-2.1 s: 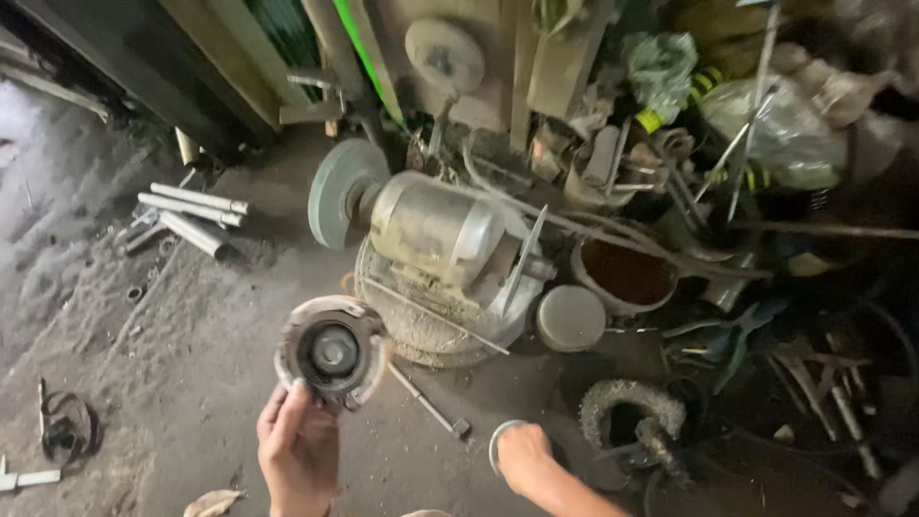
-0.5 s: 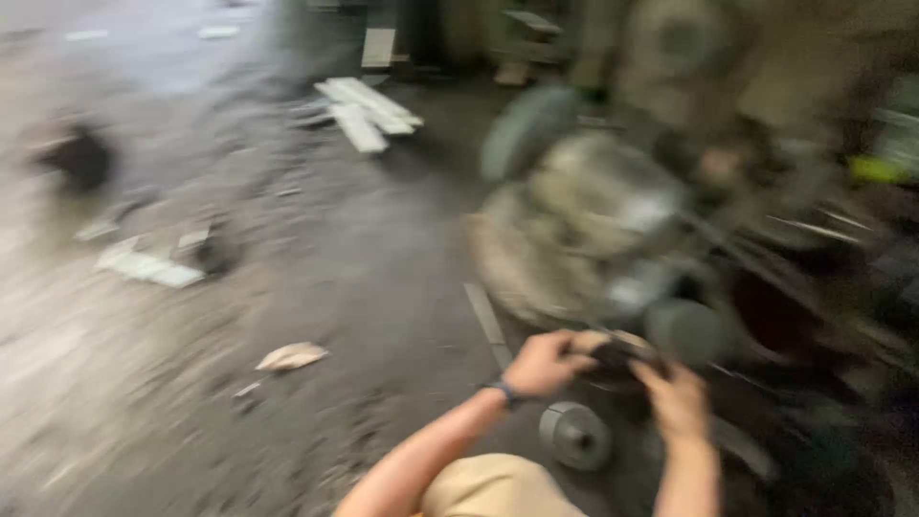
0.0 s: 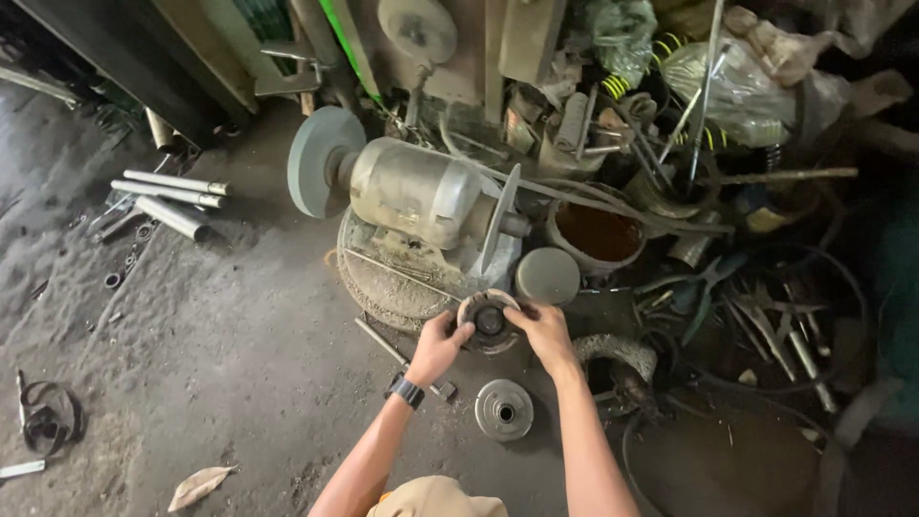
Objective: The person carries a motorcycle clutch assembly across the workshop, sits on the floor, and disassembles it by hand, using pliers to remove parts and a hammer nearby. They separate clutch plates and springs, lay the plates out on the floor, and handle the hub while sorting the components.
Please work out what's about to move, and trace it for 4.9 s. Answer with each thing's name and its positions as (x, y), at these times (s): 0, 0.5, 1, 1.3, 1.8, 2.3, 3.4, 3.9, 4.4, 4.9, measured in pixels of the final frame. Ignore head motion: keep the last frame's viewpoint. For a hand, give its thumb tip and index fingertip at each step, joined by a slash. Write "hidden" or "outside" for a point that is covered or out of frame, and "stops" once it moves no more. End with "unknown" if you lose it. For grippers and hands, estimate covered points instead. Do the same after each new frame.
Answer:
left hand: (471, 326)/(465, 322) (468, 316)/(465, 309) (464, 310)/(467, 309) (463, 308)/(466, 305) (464, 310)/(467, 308) (462, 327)/(455, 307) (471, 315)/(472, 308) (469, 312)/(474, 307) (470, 318)/(472, 308) (475, 320)/(467, 304)
right hand: (508, 312)/(508, 305) (502, 299)/(503, 287) (502, 291)/(502, 286) (501, 290)/(501, 285) (500, 290)/(500, 285) (498, 315)/(495, 295) (506, 294)/(508, 287) (504, 293)/(505, 285) (506, 293)/(507, 285) (496, 330)/(494, 316)

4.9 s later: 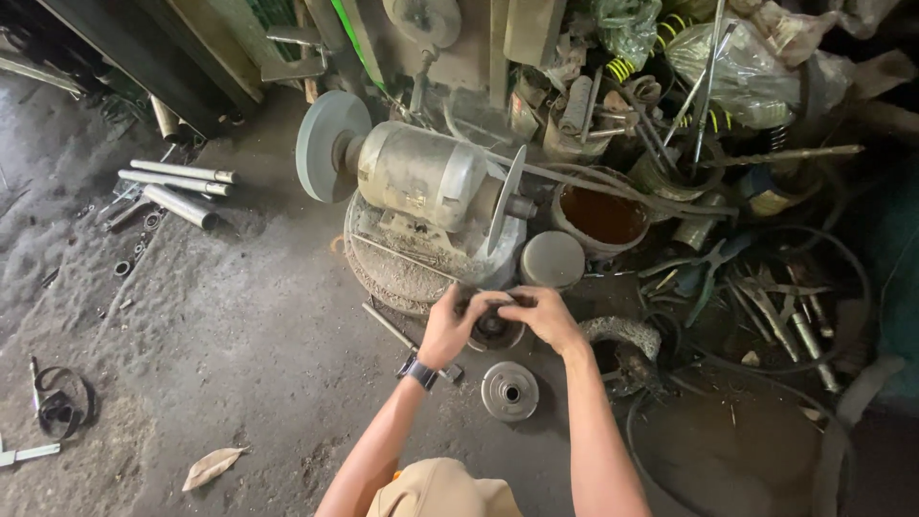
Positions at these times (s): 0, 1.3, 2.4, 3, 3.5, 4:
clutch shoe assembly with tan linings: (492, 320) (495, 288) (528, 321) (527, 309) outside hidden
left hand: (482, 305)/(473, 290) (476, 295)/(478, 288) (455, 285)/(453, 300) (500, 427)/(499, 381) unknown
right hand: (503, 314)/(501, 302) (512, 282)/(512, 272) (546, 296)/(530, 294) (581, 303)/(533, 281) outside unknown

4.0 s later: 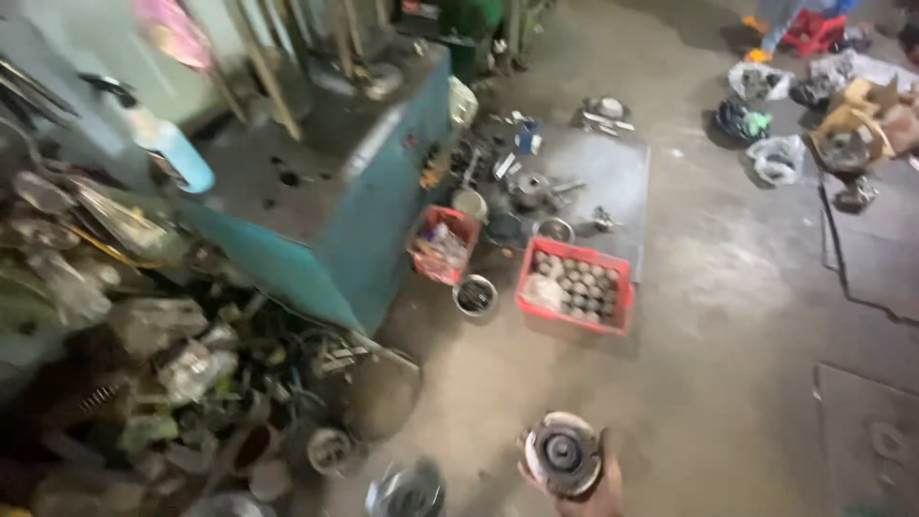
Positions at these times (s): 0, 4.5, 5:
right hand: (603, 435)/(551, 420) (687, 17)/(686, 24) unknown

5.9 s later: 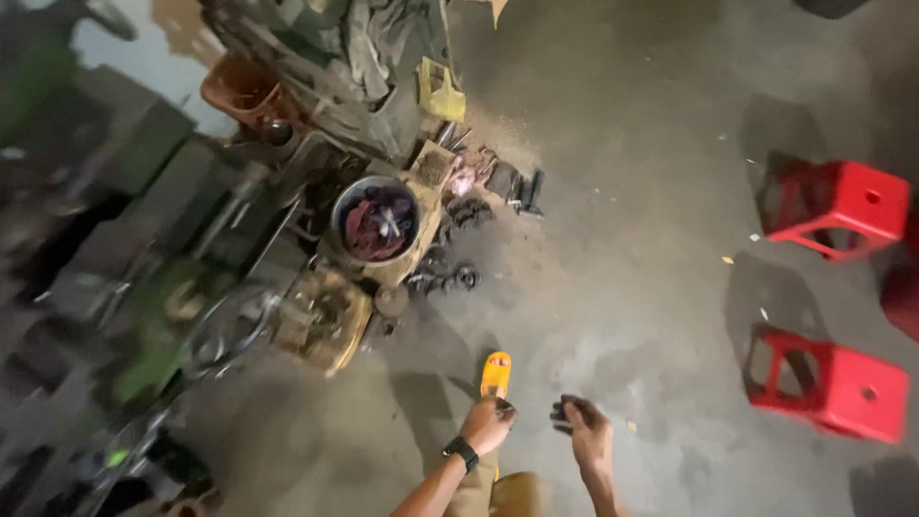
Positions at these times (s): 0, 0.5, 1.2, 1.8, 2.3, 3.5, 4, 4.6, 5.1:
dark clutch assembly with springs: (465, 277) (465, 278) (601, 219) (798, 171) (905, 79) outside outside outside outside
left hand: (513, 413)/(512, 414) (477, 299)/(463, 268) (603, 250)/(590, 177) (764, 187)/(768, 139) (878, 101)/(883, 69) outside outside outside outside
right hand: (570, 405)/(563, 398) (575, 323)/(572, 319) (596, 257)/(600, 242) (760, 218)/(740, 195) (885, 132)/(844, 118) outside outside outside outside

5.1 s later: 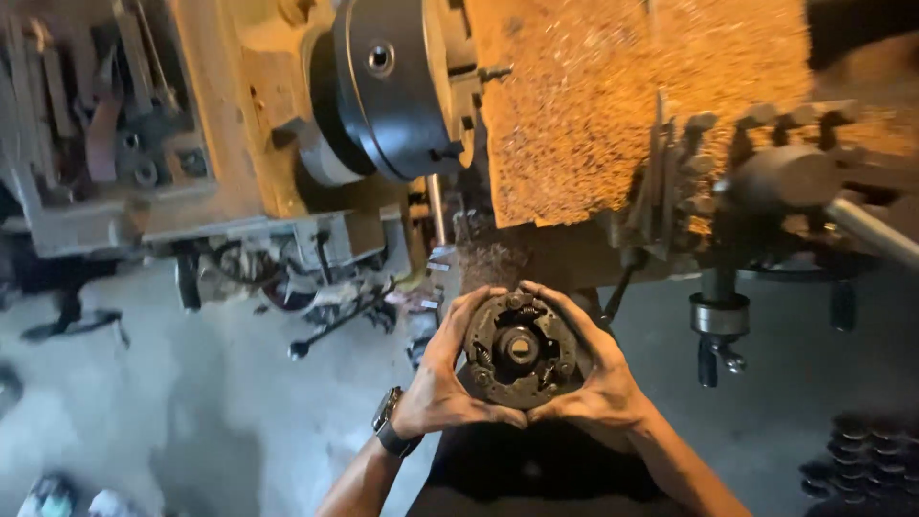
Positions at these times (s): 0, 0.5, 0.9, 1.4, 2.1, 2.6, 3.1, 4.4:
dark clutch assembly with springs: (520, 349) (542, 338) (545, 338) (547, 334) (557, 358) (562, 364) (562, 362) (553, 328)
left hand: (520, 425)/(485, 285) (569, 406)/(503, 289) (579, 392)/(507, 287) (580, 385)/(510, 283) (578, 443)/(525, 290) (584, 441)/(527, 299) (586, 438)/(525, 299) (552, 391)/(507, 286)
right hand: (531, 419)/(537, 287) (576, 397)/(541, 281) (584, 407)/(539, 287) (588, 403)/(547, 283) (590, 425)/(561, 295) (592, 427)/(569, 304) (599, 420)/(567, 301) (562, 393)/(565, 268)

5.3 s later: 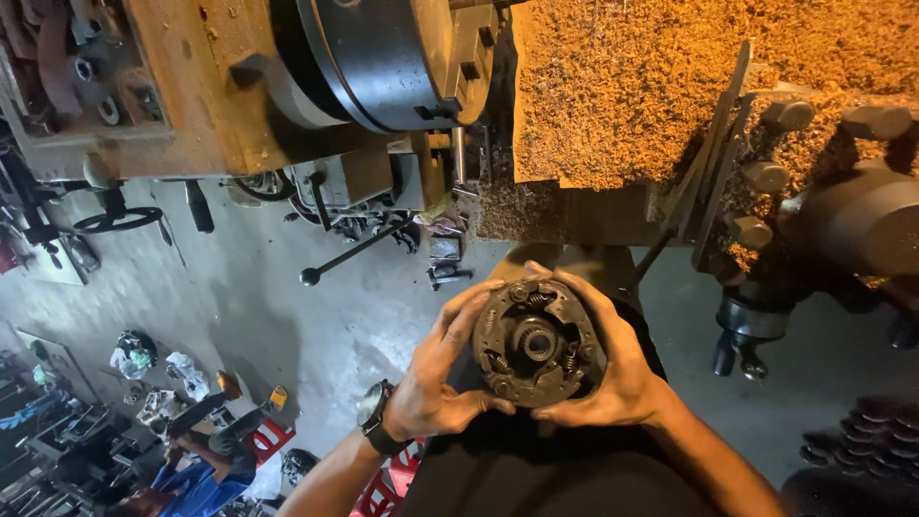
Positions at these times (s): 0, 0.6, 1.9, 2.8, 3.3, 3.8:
dark clutch assembly with springs: (537, 343) (531, 367) (537, 376) hidden hidden (464, 236)
left hand: (513, 413)/(489, 293) (513, 432)/(472, 324) (498, 457)/(499, 307) unknown
right hand: (542, 416)/(559, 274) (515, 430)/(551, 299) (513, 435)/(570, 317) unknown

